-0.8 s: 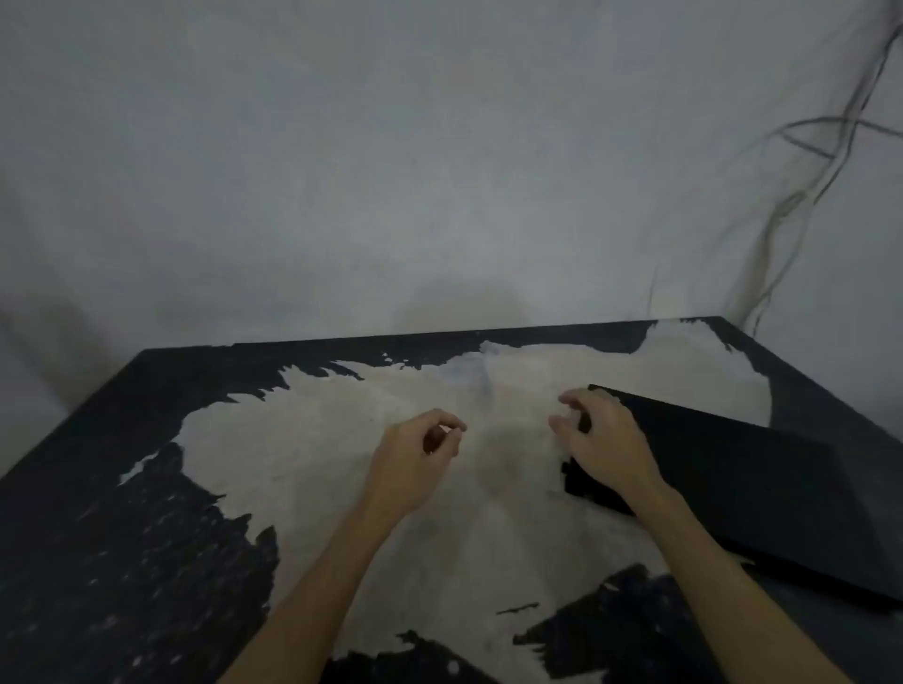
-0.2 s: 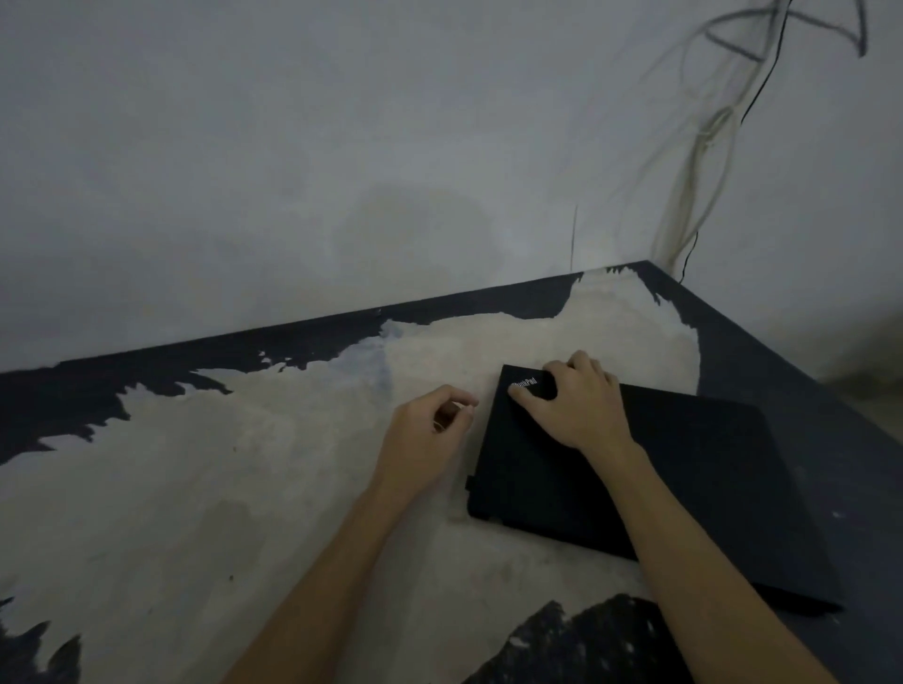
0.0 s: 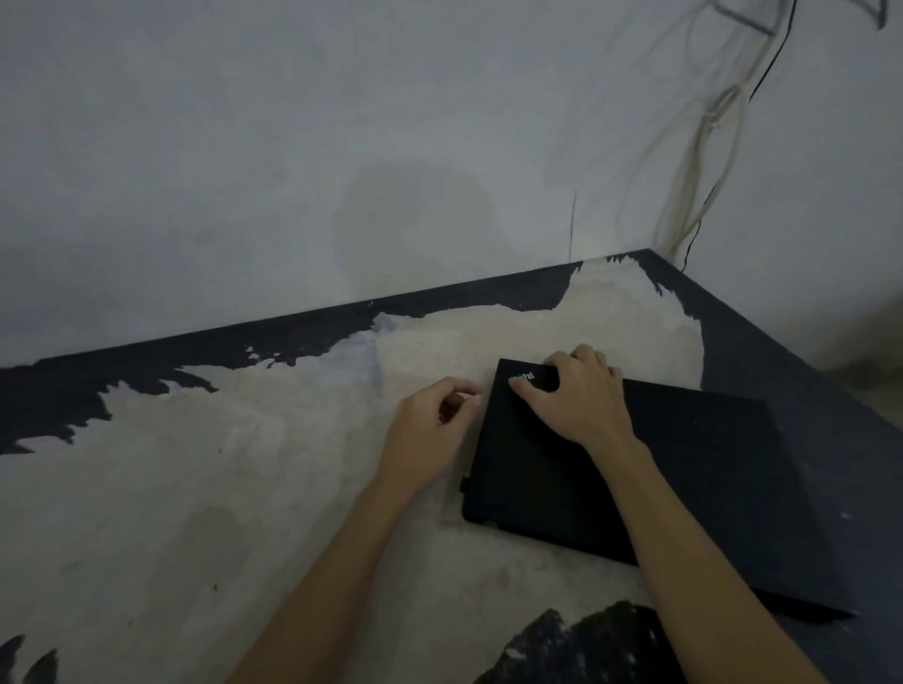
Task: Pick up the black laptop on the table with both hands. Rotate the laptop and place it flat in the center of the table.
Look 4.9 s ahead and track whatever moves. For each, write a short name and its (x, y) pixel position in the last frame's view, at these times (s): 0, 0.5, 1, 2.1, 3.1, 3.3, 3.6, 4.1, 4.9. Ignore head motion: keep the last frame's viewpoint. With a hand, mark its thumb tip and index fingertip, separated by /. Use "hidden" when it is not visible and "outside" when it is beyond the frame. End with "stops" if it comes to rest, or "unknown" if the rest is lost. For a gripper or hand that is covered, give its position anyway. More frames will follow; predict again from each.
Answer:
black laptop: (652, 479) (651, 473) (636, 478) (135, 634) outside outside outside outside (217, 429)
left hand: (472, 399)/(481, 391) (498, 393)/(507, 402) (482, 361)/(497, 361) (28, 303)/(49, 284) outside/(89, 339) (26, 289)/(102, 350) (57, 287)/(109, 331) outside (133, 398)/(133, 382)
right hand: (514, 376)/(545, 373) (511, 363)/(545, 354) (504, 338)/(533, 338) (272, 246)/(323, 323) (85, 301)/(220, 309) (20, 308)/(191, 341) (105, 287)/(243, 341) (284, 269)/(320, 319) (349, 334)/(363, 349)

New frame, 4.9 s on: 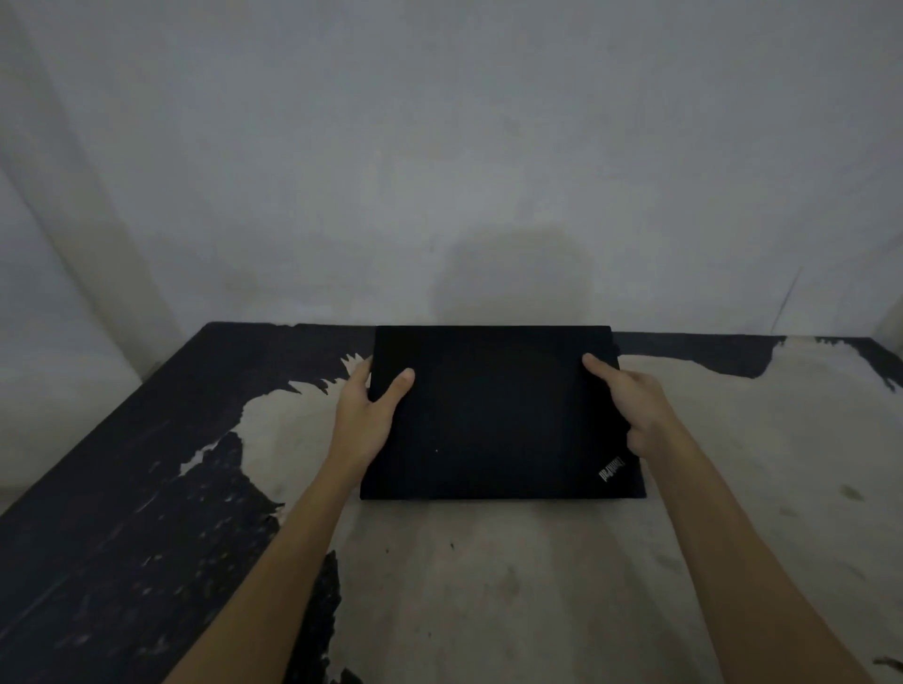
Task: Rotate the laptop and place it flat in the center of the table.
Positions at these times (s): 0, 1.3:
left hand: (407, 369)/(399, 356) (420, 369)/(408, 386)

